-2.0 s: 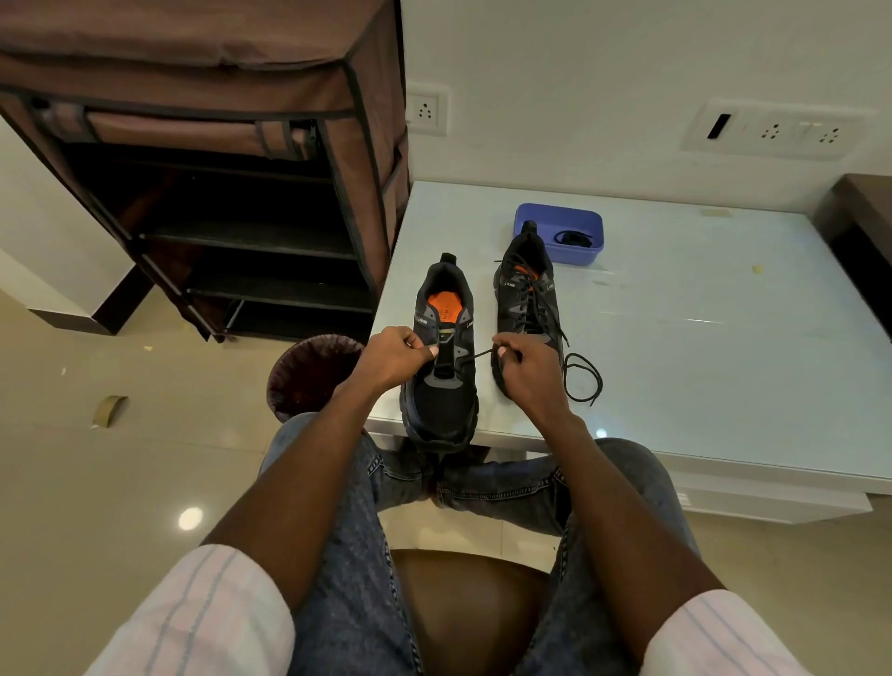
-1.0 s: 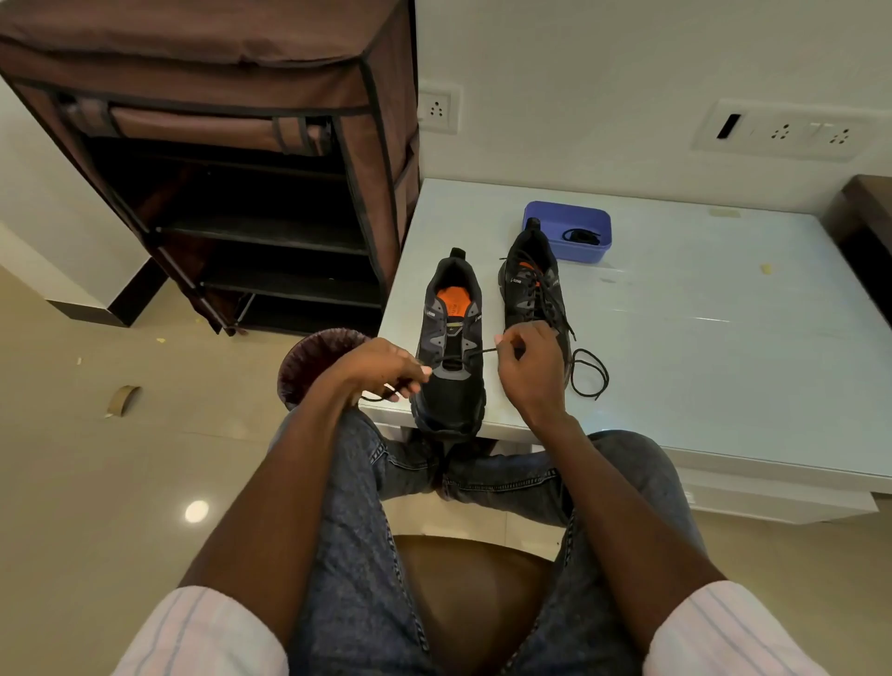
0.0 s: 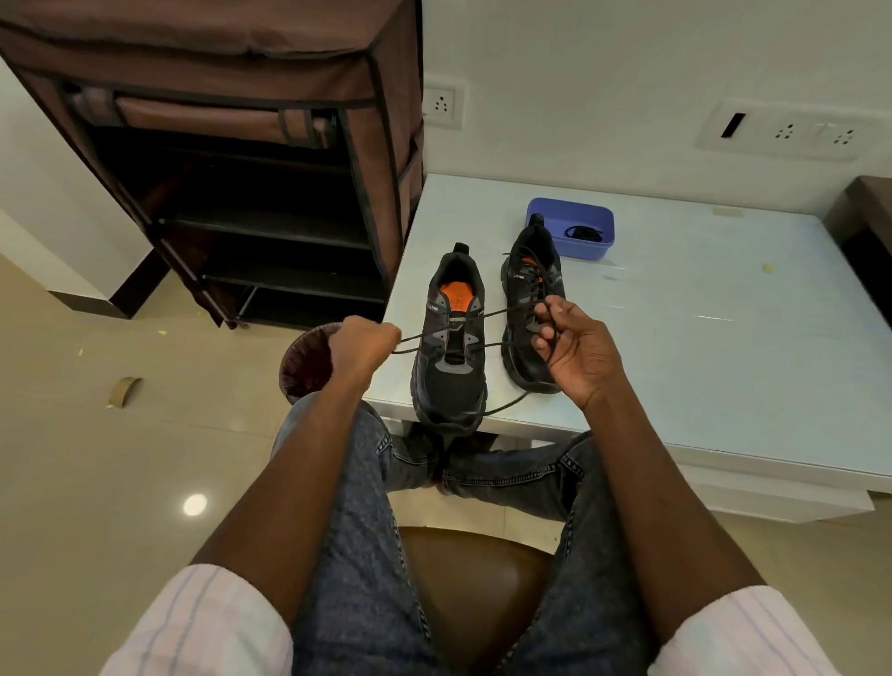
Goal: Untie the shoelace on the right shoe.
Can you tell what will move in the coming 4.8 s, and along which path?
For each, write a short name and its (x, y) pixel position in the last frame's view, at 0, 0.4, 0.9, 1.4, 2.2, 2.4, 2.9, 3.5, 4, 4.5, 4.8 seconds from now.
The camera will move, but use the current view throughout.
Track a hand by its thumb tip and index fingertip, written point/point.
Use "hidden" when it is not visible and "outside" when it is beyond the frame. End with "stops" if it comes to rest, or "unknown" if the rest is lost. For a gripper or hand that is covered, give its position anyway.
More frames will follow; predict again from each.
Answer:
black shoelace: (460, 342) (465, 348) (458, 345) (465, 345) (466, 349) (470, 350) (471, 348) (471, 346) (484, 339) (477, 343) (492, 336)
left hand: (394, 338)/(390, 345) (470, 344)/(474, 334) (413, 328)/(405, 313) (468, 339)/(472, 338) (450, 339)/(452, 340) (457, 339)/(456, 340) (463, 334)/(457, 325) (446, 322)/(444, 311) (451, 323)/(435, 327) stops
right hand: (549, 314)/(545, 302) (473, 342)/(476, 343) (506, 340)/(496, 338) (481, 340)/(476, 339) (478, 354)/(483, 344) (482, 356)/(485, 344) (482, 357)/(482, 347) (489, 337)/(488, 327) (572, 314)/(563, 314) (498, 331)/(491, 335) (620, 317)/(626, 307)

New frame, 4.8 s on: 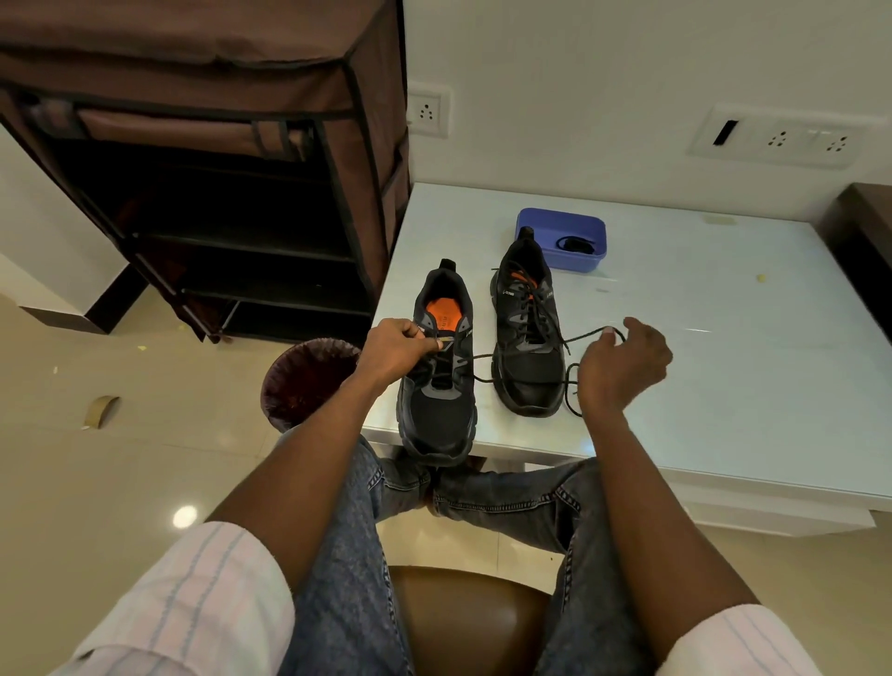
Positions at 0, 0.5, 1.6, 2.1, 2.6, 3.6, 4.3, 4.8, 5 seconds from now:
black shoelace: (481, 357) (479, 354) (457, 369) (447, 378) (446, 358) (455, 364) (438, 368) (430, 368) (430, 367)
left hand: (437, 344)/(420, 349) (437, 346)/(417, 354) (402, 370)/(413, 376) (411, 389)/(431, 393) (393, 332)/(402, 339) (418, 356)/(419, 360) (416, 353)/(416, 354) (411, 361)/(415, 361) (411, 363)/(413, 363)
right hand: (615, 336)/(621, 326) (538, 333)/(528, 336) (480, 395)/(482, 383) (461, 396)/(451, 379) (527, 330)/(524, 350) (486, 368)/(488, 351) (454, 353)/(445, 365) (453, 359)/(453, 367) (449, 362)/(444, 377)

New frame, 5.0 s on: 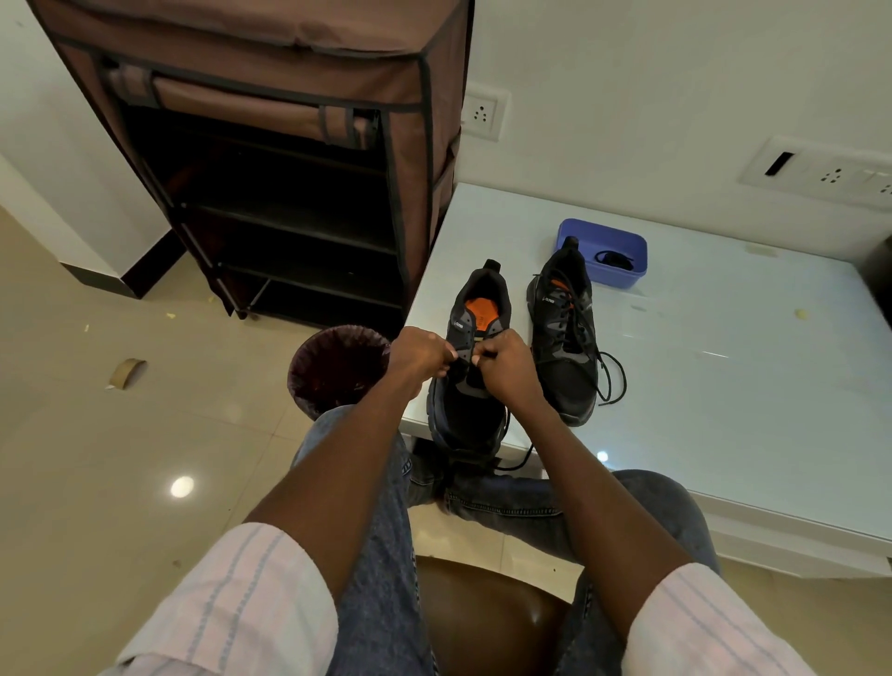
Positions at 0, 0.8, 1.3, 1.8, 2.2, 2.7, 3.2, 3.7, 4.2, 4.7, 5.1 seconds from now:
black shoelace: (467, 364) (470, 364) (470, 362) (450, 346) (468, 361) (450, 346) (464, 350) (476, 365) (472, 363) (478, 366) (501, 398)
left hand: (448, 358)/(451, 358) (451, 358)/(453, 358) (458, 353)/(452, 361) (349, 314)/(337, 305) (442, 340)/(434, 322) (351, 306)/(344, 294) (420, 321)/(425, 322) (459, 353)/(456, 357) (442, 350)/(447, 352) (438, 353)/(439, 353) (474, 413)/(503, 401)
right hand: (486, 362)/(481, 375) (476, 359)/(473, 338) (482, 349)/(472, 334) (495, 338)/(499, 324) (494, 339)/(498, 332) (492, 340)/(498, 332) (493, 339)/(497, 332) (491, 342)/(497, 334) (494, 345)/(498, 334) (517, 378)/(522, 348) (515, 382)/(502, 372)

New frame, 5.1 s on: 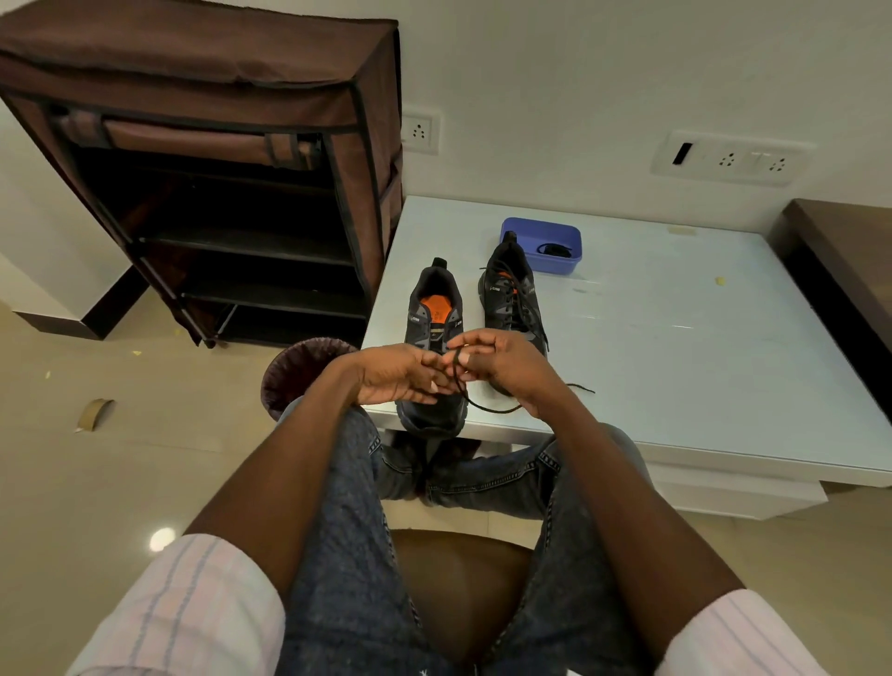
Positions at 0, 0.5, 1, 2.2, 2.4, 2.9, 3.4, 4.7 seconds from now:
black shoelace: (454, 374) (430, 349) (435, 356) (435, 356) (430, 349) stops
left hand: (432, 390)/(458, 377) (385, 338)/(390, 336) (422, 352)/(422, 352) (421, 340)/(418, 333) (403, 339)/(412, 337) (408, 340)/(414, 337) (408, 342)/(415, 337) (423, 333)/(418, 338)
right hand: (464, 357)/(452, 351) (519, 354)/(523, 364) (474, 349)/(463, 352) (443, 343)/(435, 343) (450, 328)/(441, 329) (438, 335)/(430, 339) (445, 332)/(438, 339) (435, 333)/(427, 326)

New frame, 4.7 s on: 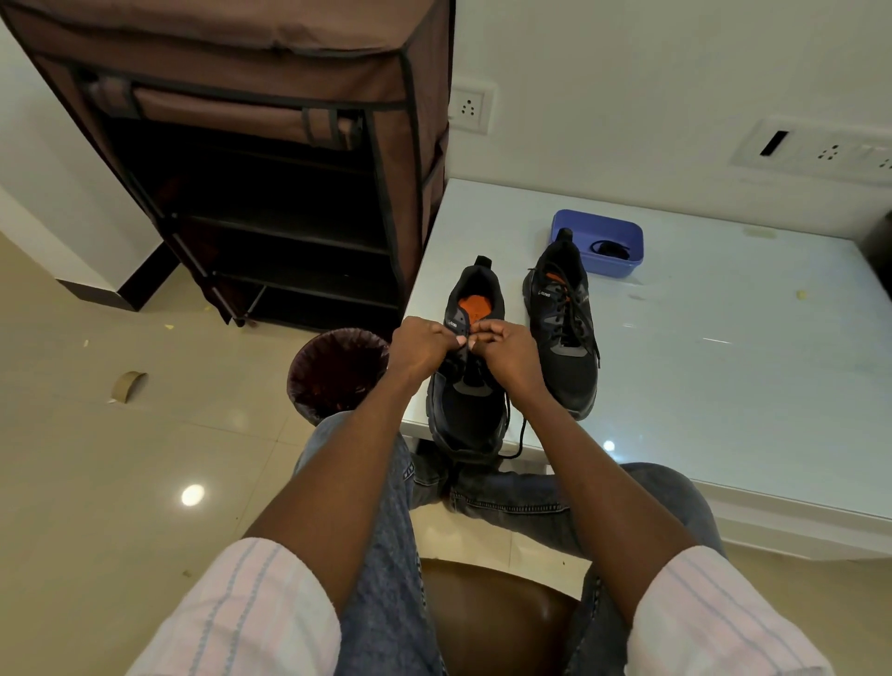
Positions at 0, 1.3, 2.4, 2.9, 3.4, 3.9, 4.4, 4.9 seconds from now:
black shoelace: (467, 355) (444, 341) (446, 346) (462, 363) (475, 372) (479, 346) (478, 363) (483, 364)
left hand: (463, 342)/(458, 347) (338, 308)/(335, 292) (388, 321)/(385, 319) (460, 388)/(441, 397) (437, 368)/(461, 347) (409, 364)/(401, 367) (465, 348)/(466, 364) (485, 361)/(488, 345)
right hand: (477, 343)/(468, 334) (486, 327)/(491, 322) (484, 333)/(494, 332) (492, 342)/(496, 331) (502, 359)/(499, 355) (587, 320)/(579, 310) (502, 352)/(501, 358) (498, 355)/(496, 356)

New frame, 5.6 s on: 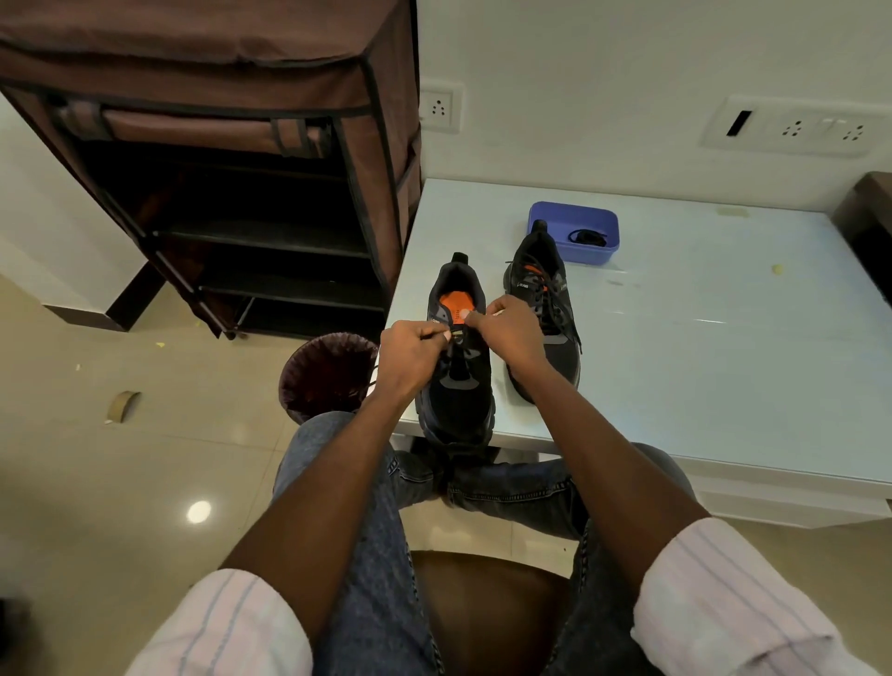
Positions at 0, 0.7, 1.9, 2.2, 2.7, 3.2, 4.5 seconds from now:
black shoelace: (454, 348) (461, 346) (469, 349) (469, 349) (489, 339) (489, 337) (474, 354)
left hand: (445, 333)/(448, 325) (454, 337)/(463, 338) (463, 341)/(462, 339) (459, 331)/(467, 339) (456, 329)/(467, 328) (456, 332)/(465, 327) (444, 355)/(437, 364)
right hand: (467, 314)/(486, 322) (471, 324)/(484, 329) (479, 347)/(480, 346) (479, 341)/(477, 346) (601, 313)/(607, 307) (594, 305)/(582, 302) (500, 341)/(494, 348)

